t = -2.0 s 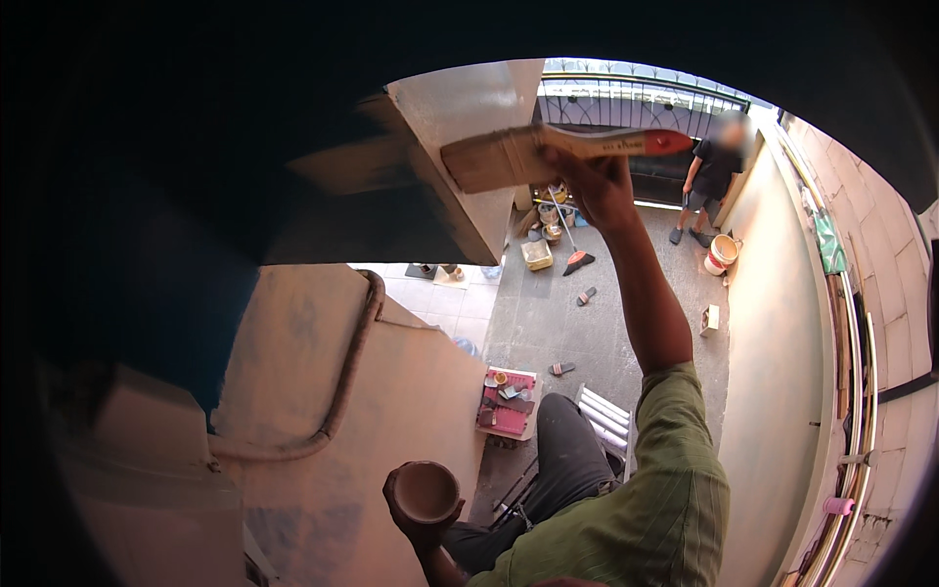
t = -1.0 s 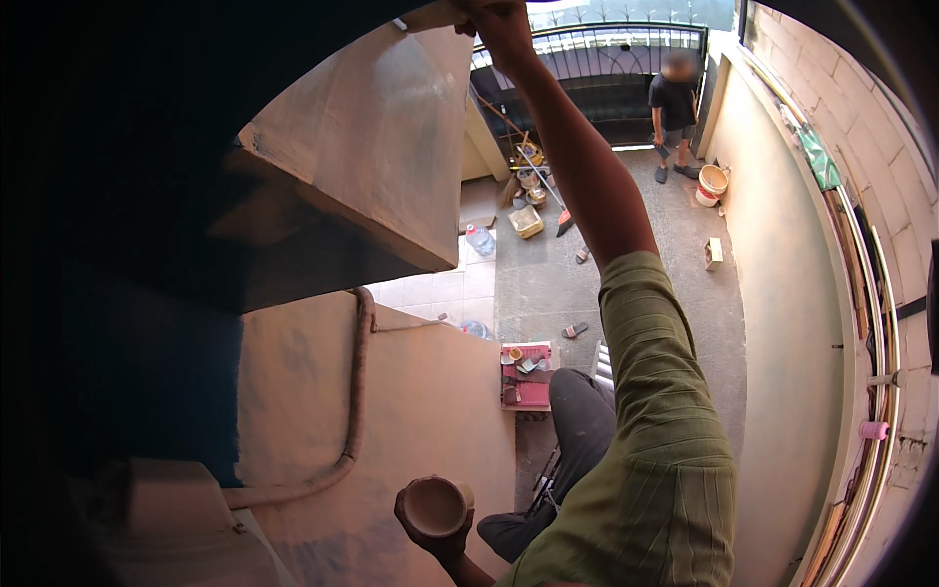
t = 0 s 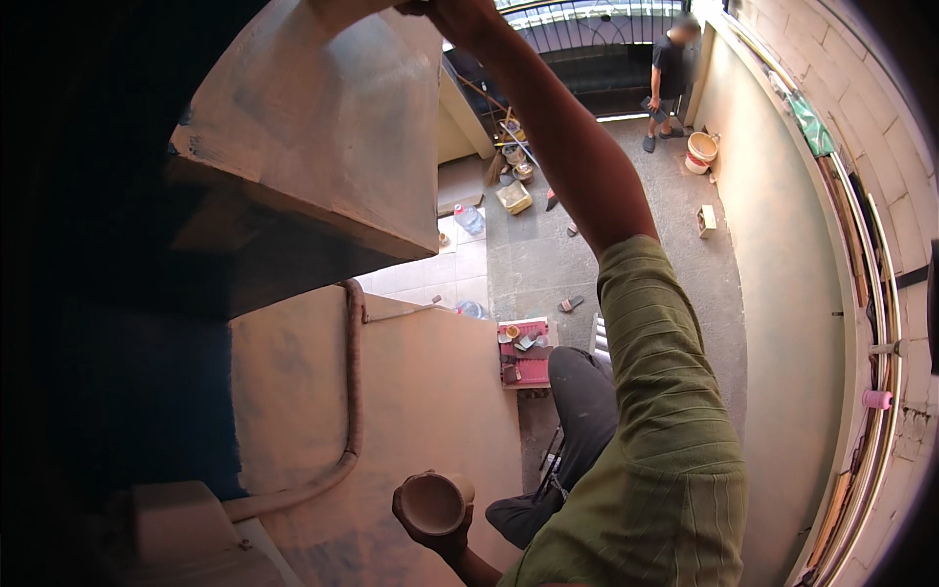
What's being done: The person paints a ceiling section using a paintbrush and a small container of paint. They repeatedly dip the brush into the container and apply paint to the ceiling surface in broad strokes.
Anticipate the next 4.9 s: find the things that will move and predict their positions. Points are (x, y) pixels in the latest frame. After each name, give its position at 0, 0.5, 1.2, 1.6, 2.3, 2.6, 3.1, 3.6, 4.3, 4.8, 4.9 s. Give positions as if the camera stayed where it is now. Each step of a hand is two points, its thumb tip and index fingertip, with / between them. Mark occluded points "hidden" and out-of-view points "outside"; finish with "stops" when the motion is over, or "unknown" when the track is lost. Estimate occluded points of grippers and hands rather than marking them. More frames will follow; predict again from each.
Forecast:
wide paintbrush with red-tipped wooden handle: (367, 7) (359, 30) (339, 119) (542, 343) (505, 424) (571, 401) (615, 281) (601, 258) (611, 255) (568, 336) (550, 353)
small round paint container: (436, 506) (434, 505) (450, 523) (475, 501) (477, 486) (490, 491) (473, 520) (464, 537) (466, 540) (469, 542) (465, 547)
right hand: outside outside (283, 164)/(254, 123) (543, 338)/(531, 336) (502, 429)/(479, 409) (585, 401)/(563, 389) (611, 273)/(602, 259) (589, 252)/(590, 238) (602, 253)/(599, 240) (563, 336)/(558, 327) (546, 354)/(540, 348)

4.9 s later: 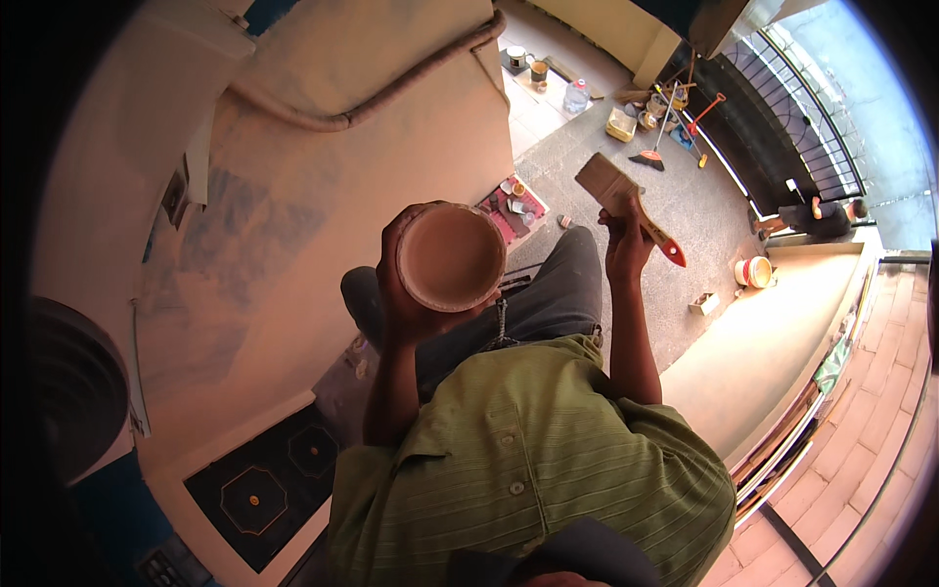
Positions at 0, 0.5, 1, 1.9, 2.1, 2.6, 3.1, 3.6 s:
wide paintbrush with red-tipped wooden handle: (631, 207) (544, 212) (493, 261) (480, 270) (503, 239) (627, 260) (649, 271) (659, 262)
small round paint container: (450, 258) (426, 274) (420, 286) (393, 299) (406, 282) (453, 257) (461, 259) (451, 236)
left hand: (494, 298)/(424, 211) (469, 310)/(384, 243) (464, 314)/(372, 255) (449, 318)/(348, 265) (459, 305)/(359, 241) (500, 304)/(414, 210) (508, 304)/(428, 208) (490, 282)/(431, 187)
right hand: (633, 203)/(624, 197) (537, 207)/(532, 202) (456, 284)/(450, 261) (467, 264)/(456, 269) (503, 235)/(500, 248) (636, 260)/(624, 257) (659, 273)/(648, 265) (668, 269)/(656, 257)

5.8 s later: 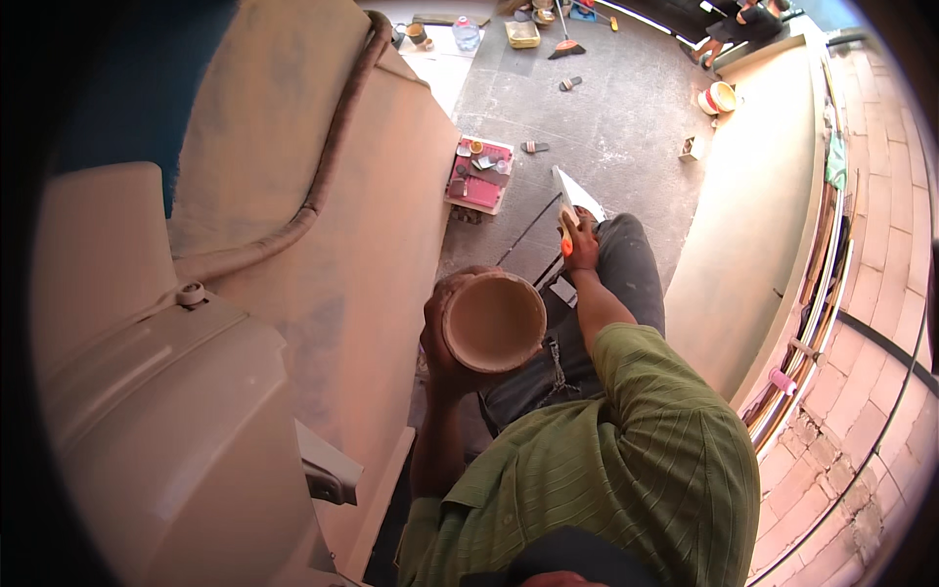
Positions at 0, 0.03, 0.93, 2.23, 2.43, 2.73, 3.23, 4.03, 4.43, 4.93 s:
wide paintbrush with red-tipped wooden handle: (568, 229) (568, 230) (568, 234) (566, 231) (565, 233) (567, 231) (610, 262) (621, 278) (626, 280) (614, 281)
small round paint container: (494, 323) (494, 327) (457, 349) (491, 346) (489, 351) (509, 352) (528, 356) (605, 285) (644, 273) (664, 247)
left hand: (528, 351)/(448, 287) (528, 355)/(448, 291) (507, 373)/(427, 308) (530, 381)/(473, 301) (527, 384)/(469, 305) (542, 389)/(495, 310) (555, 391)/(520, 312) (615, 324)/(612, 244) (642, 314)/(655, 232) (662, 290)/(677, 208)
right hand: (562, 231)/(563, 213) (561, 230)/(563, 213) (564, 232)/(564, 215) (559, 230)/(564, 213) (559, 231)/(564, 214) (561, 228)/(570, 209) (601, 254)/(622, 242) (614, 273)/(629, 264) (615, 271)/(631, 261) (608, 271)/(622, 262)

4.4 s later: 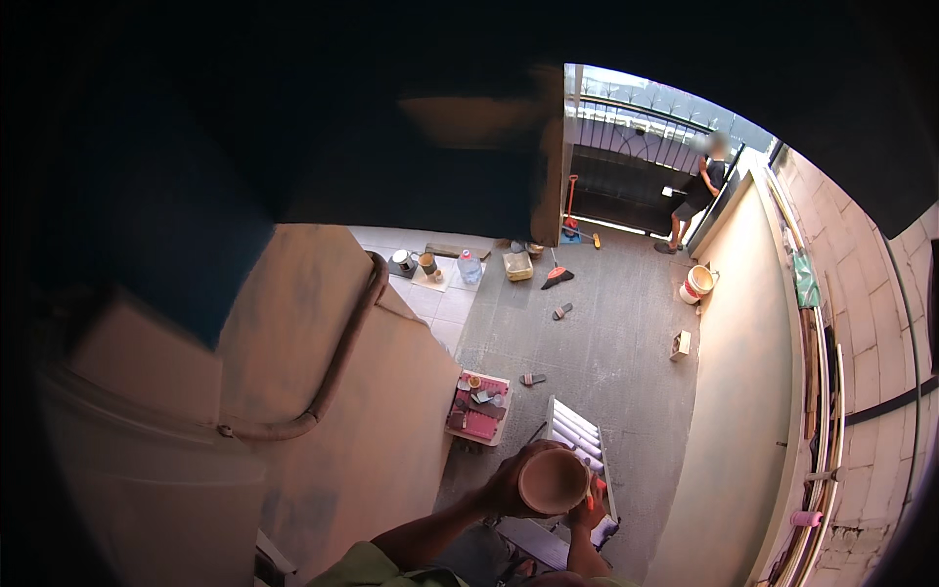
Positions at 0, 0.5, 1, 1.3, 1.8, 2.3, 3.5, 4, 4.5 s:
wide paintbrush with red-tipped wooden handle: (593, 492) (583, 495) (585, 497) (583, 492) (583, 488) hidden (636, 535) (707, 540) outside
small round paint container: (553, 481) (572, 458) (583, 459) (579, 474) (572, 469) (594, 466) (532, 536) (602, 529) (660, 533)
left hand: (559, 515)/(558, 448) (578, 493)/(579, 424) (594, 490)/(587, 426) (590, 506)/(580, 442) (584, 490)/(575, 426) (607, 468)/(607, 397) (548, 568)/(539, 500) (603, 565)/(619, 494) (660, 568)/(688, 493)
right hand: (580, 485)/(596, 474) (576, 486)/(590, 476) (577, 487)/(592, 477) (578, 485)/(593, 475) (577, 482)/(594, 473) (576, 487)/(587, 475) (650, 536)/(642, 522) (721, 549)/(713, 529) outside/(791, 574)

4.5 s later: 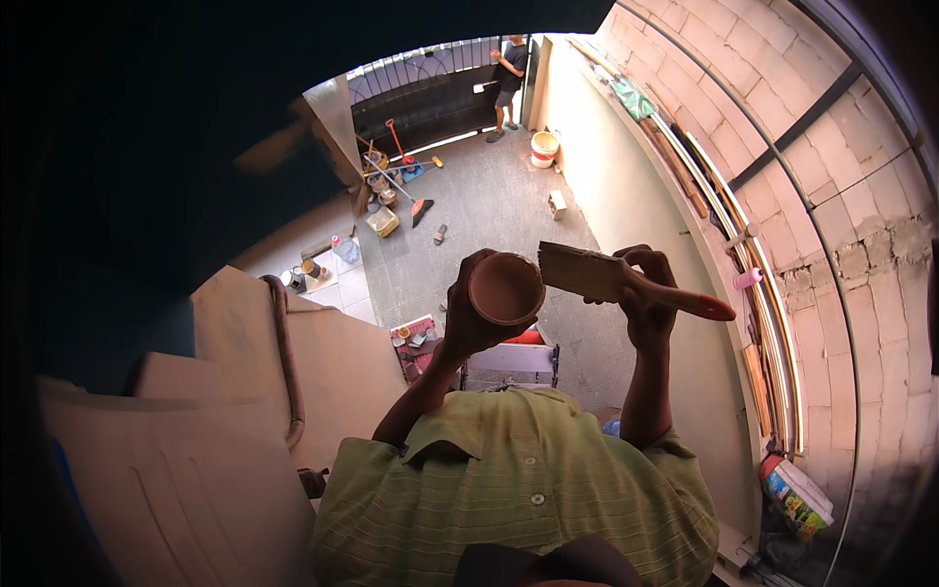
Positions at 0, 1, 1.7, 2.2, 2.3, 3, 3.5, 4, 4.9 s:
wide paintbrush with red-tipped wooden handle: (624, 282) (732, 381) (762, 392) (709, 389) (668, 308) (573, 285) (553, 297) (582, 296) (594, 298)
small round paint container: (505, 289) (519, 334) (537, 330) (523, 317) (515, 310) (509, 313) (516, 315) (517, 314) (507, 287)
left hand: (532, 316)/(499, 254) (548, 371)/(509, 293) (559, 369)/(527, 292) (549, 350)/(511, 279) (544, 341)/(503, 272) (545, 342)/(496, 268) (552, 341)/(511, 272) (550, 343)/(502, 268) (545, 311)/(493, 247)
right hand: (620, 287)/(622, 262) (678, 450)/(724, 424) (735, 447)/(781, 434) (687, 381)/(720, 327) (651, 334)/(667, 262) (549, 317)/(539, 271) (546, 325)/(540, 307) (551, 325)/(549, 289) (566, 308)/(565, 266)

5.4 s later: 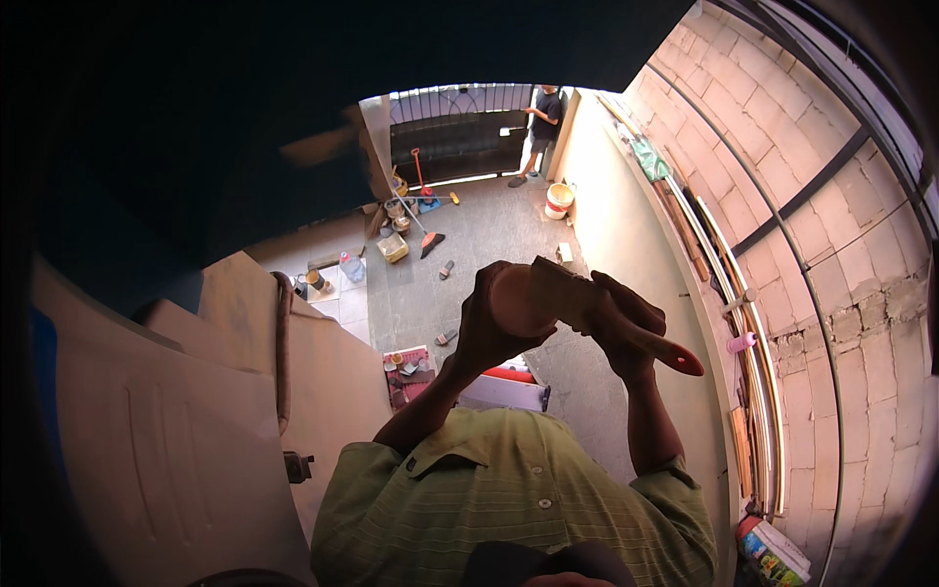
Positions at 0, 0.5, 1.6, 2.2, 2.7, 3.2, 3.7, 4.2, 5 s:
wide paintbrush with red-tipped wooden handle: (605, 311) (612, 284) (605, 269) (609, 253) (666, 155) outside outside (696, 6) outside
small round paint container: (519, 301) (524, 288) (521, 260) (520, 238) (541, 190) (509, 164) (469, 204) (458, 215) (407, 251)
left hand: (550, 329)/(512, 263) (556, 319)/(518, 254) (554, 289)/(509, 229) (558, 265)/(510, 207) (579, 215)/(531, 160) (554, 191)/(504, 136) (512, 224)/(461, 179) (497, 235)/(450, 193) (443, 266)/(392, 231)
right hand: (582, 314)/(596, 272) (603, 282)/(607, 251) (583, 261)/(604, 227) (593, 247)/(611, 217) (659, 150)/(657, 131) outside outside outside outside

